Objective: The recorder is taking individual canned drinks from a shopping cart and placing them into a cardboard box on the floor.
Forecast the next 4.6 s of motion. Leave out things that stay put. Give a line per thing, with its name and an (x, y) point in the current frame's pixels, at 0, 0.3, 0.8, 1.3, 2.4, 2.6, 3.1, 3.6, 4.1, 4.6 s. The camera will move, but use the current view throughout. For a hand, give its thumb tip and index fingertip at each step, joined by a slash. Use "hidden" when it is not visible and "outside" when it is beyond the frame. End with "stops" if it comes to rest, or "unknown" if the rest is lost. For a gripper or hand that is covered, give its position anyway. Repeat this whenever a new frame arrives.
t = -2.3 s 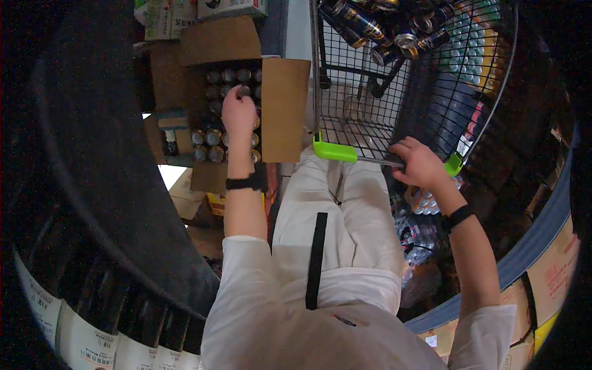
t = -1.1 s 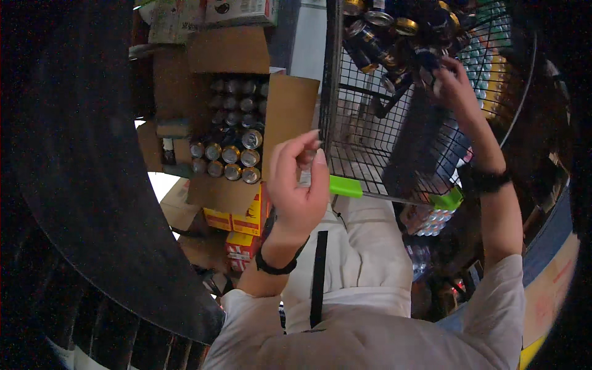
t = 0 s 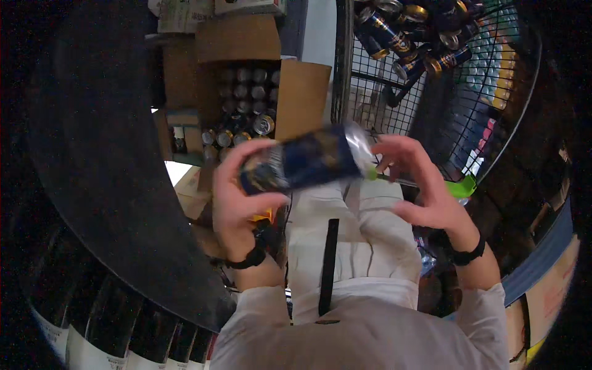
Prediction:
wire shopping cart with green handle corners: (430, 92) (425, 92) (425, 94) (429, 93) (424, 94) (424, 94) (424, 94) (424, 94) (428, 53) (416, 78)
dark blue and gold drink can: (305, 159) (228, 108) (244, 110) (252, 105) (246, 111) stops
dark blue and gold drink can: (449, 60) (449, 60) (449, 60) (449, 60) (443, 68) (452, 96) (369, 137) (250, 134) (226, 99) (220, 105)
left hand: (284, 195)/(268, 145) (234, 121)/(208, 122) (251, 114)/(231, 116) (252, 111)/(239, 113) (247, 82)/(240, 81) (309, 95)/(310, 94) (352, 143)/(339, 116) (240, 135)/(251, 117) (235, 107)/(215, 107) (229, 113)/(219, 110)
right hand: (394, 211)/(383, 145) (393, 193)/(394, 159) (402, 188)/(404, 164) (400, 187)/(402, 164) (449, 72)/(442, 51) (448, 110)/(450, 75) (357, 202)/(351, 210) (384, 195)/(373, 162) (432, 187)/(434, 168) (428, 197)/(435, 174)

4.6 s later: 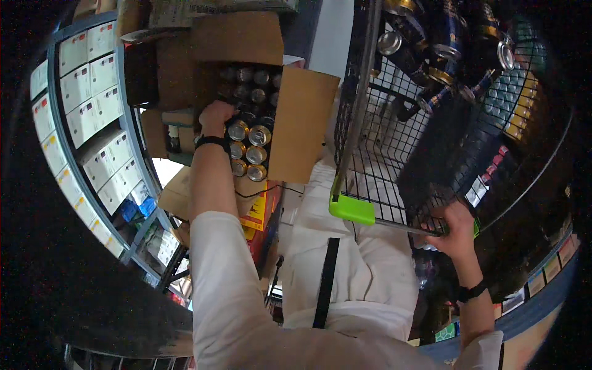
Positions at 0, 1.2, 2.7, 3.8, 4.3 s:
wire shopping cart with green handle corners: (439, 116) (451, 118) (451, 118) (440, 120) (427, 129)
dark blue and gold drink can: (225, 104) (205, 125) (223, 124) stops
dark blue and gold drink can: hidden hidden (442, 163) (202, 97) (202, 114)
left hand: (233, 114)/(223, 108) (212, 103)/(210, 104) (387, 195)/(394, 118) (206, 108)/(188, 102) (211, 108)/(200, 103)
right hand: (426, 237)/(439, 215) (445, 201)/(446, 166) (430, 200)/(476, 112) (423, 237)/(427, 205) (421, 242)/(427, 215)

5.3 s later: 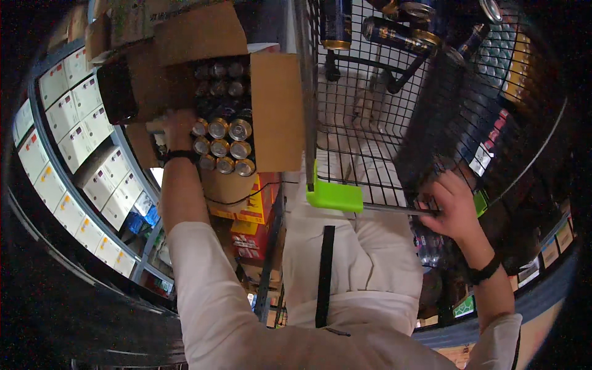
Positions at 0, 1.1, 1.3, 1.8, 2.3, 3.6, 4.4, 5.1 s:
wire shopping cart with green handle corners: (412, 97) (411, 36) (412, 27) (423, 37) (418, 43) (400, 63) (395, 60) (412, 60)
dark blue and gold drink can: (181, 118) hidden hidden hidden hidden hidden hidden (180, 132)
dark blue and gold drink can: hidden outside outside outside (165, 74) (236, 91) (234, 95) (245, 105)
left hand: (190, 112)/(185, 112) (431, 34)/outside outside outside (46, 147)/(84, 54) (249, 79)/(248, 83) (247, 83)/(244, 88) (247, 87)/(246, 91)
right hand: (423, 218)/(427, 190) (399, 189)/(406, 170) (394, 188)/(401, 169) (392, 185)/(400, 167) (410, 172)/(416, 147) (424, 164)/(424, 143) (424, 169)/(424, 144) (424, 171)/(425, 139)

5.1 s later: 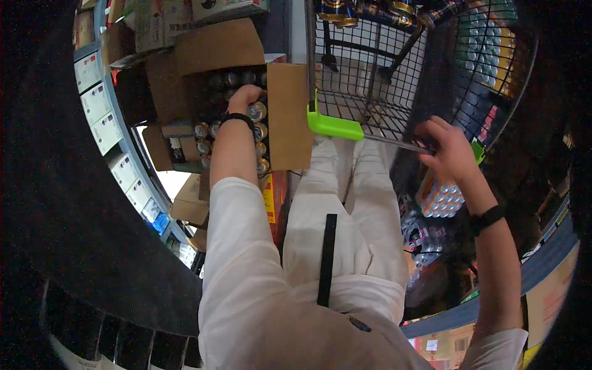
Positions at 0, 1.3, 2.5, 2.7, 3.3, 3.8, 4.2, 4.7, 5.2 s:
wire shopping cart with green handle corners: (407, 65) (412, 59) (404, 67) (404, 67) (404, 67) (412, 79) (406, 72) (415, 70) (414, 60)
dark blue and gold drink can: hidden hidden (405, 3) (397, 102) (281, 154) (229, 110) (235, 97) (243, 92) (236, 104)
left hand: (259, 92)/(258, 96) (262, 116)/(252, 106) (293, 144)/(284, 126) (321, 176)/(292, 129) (285, 196)/(252, 166) (237, 117)/(212, 118) (246, 100)/(231, 98) (250, 92)/(237, 96) (230, 80)/(219, 85)
right hand: (422, 157)/(421, 130) (416, 138)/(414, 118) (384, 34)/(407, 0) (376, 154)/(404, 72) (276, 178)/(284, 151) (363, 134)/(363, 100) (362, 138)/(356, 105) (354, 137)/(358, 111) outside

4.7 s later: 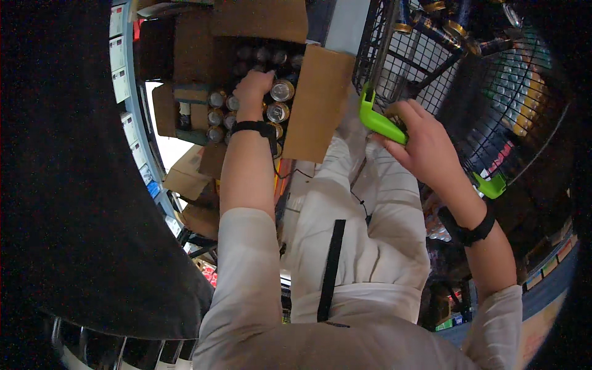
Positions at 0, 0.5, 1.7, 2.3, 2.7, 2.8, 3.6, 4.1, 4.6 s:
wire shopping cart with green handle corners: (458, 88) (457, 78) (457, 78) (457, 78) (452, 76) (456, 78) (446, 84) (444, 86) (441, 84)
dark blue and gold drink can: (260, 74) (253, 84) stops
dark blue and gold drink can: hidden hidden (434, 60) (252, 98) (216, 66) (226, 63) (228, 75) (225, 87) (220, 87)
left hand: (269, 74)/(253, 77) (254, 56)/(239, 60) (362, 129)/(348, 100) (266, 95)/(244, 78) (229, 70)/(208, 71) (240, 67)/(222, 69) (245, 75)/(233, 74) (237, 63)/(228, 69) (224, 65)/(220, 68)
right hand: (383, 139)/(391, 114) (409, 2)/(419, 9) (448, 100)/(425, 99) (410, 183)/(422, 135) (449, 176)/(454, 144) (452, 179)/(457, 148) (451, 189)/(457, 164) (448, 186)/(457, 163) (445, 183)/(451, 156)

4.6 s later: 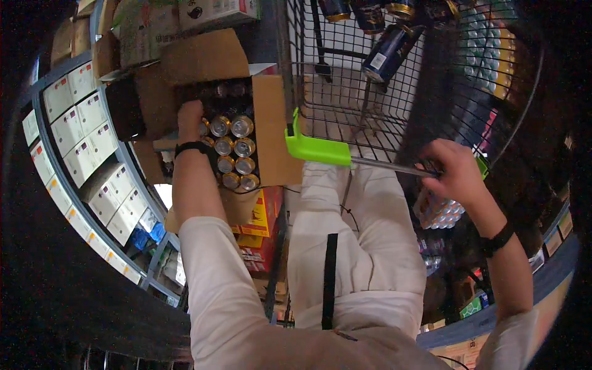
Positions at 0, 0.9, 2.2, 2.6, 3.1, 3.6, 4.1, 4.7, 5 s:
wire shopping cart with green handle corners: (398, 79) (396, 38) (412, 38) (405, 50) (411, 19) (416, 56) (406, 71) (399, 78) (395, 78)
dark blue and gold drink can: (388, 52) (399, 37) (428, 80) (262, 44) (191, 119) (192, 115) (188, 114) stops
left hand: (199, 103)/(197, 107) (407, 74)/(404, 66) (414, 95)/(400, 65) (287, 71)/(253, 52) (199, 111)/(199, 118) (204, 110)/(187, 116) (201, 109)/(187, 113) (198, 112)/(191, 115) (191, 110)/(186, 111)
right hand: (424, 183)/(427, 152) (410, 169)/(413, 147) (413, 171)/(414, 148) (417, 168)/(417, 147) (423, 171)/(420, 149) (426, 182)/(425, 154) (428, 186)/(424, 159) stops

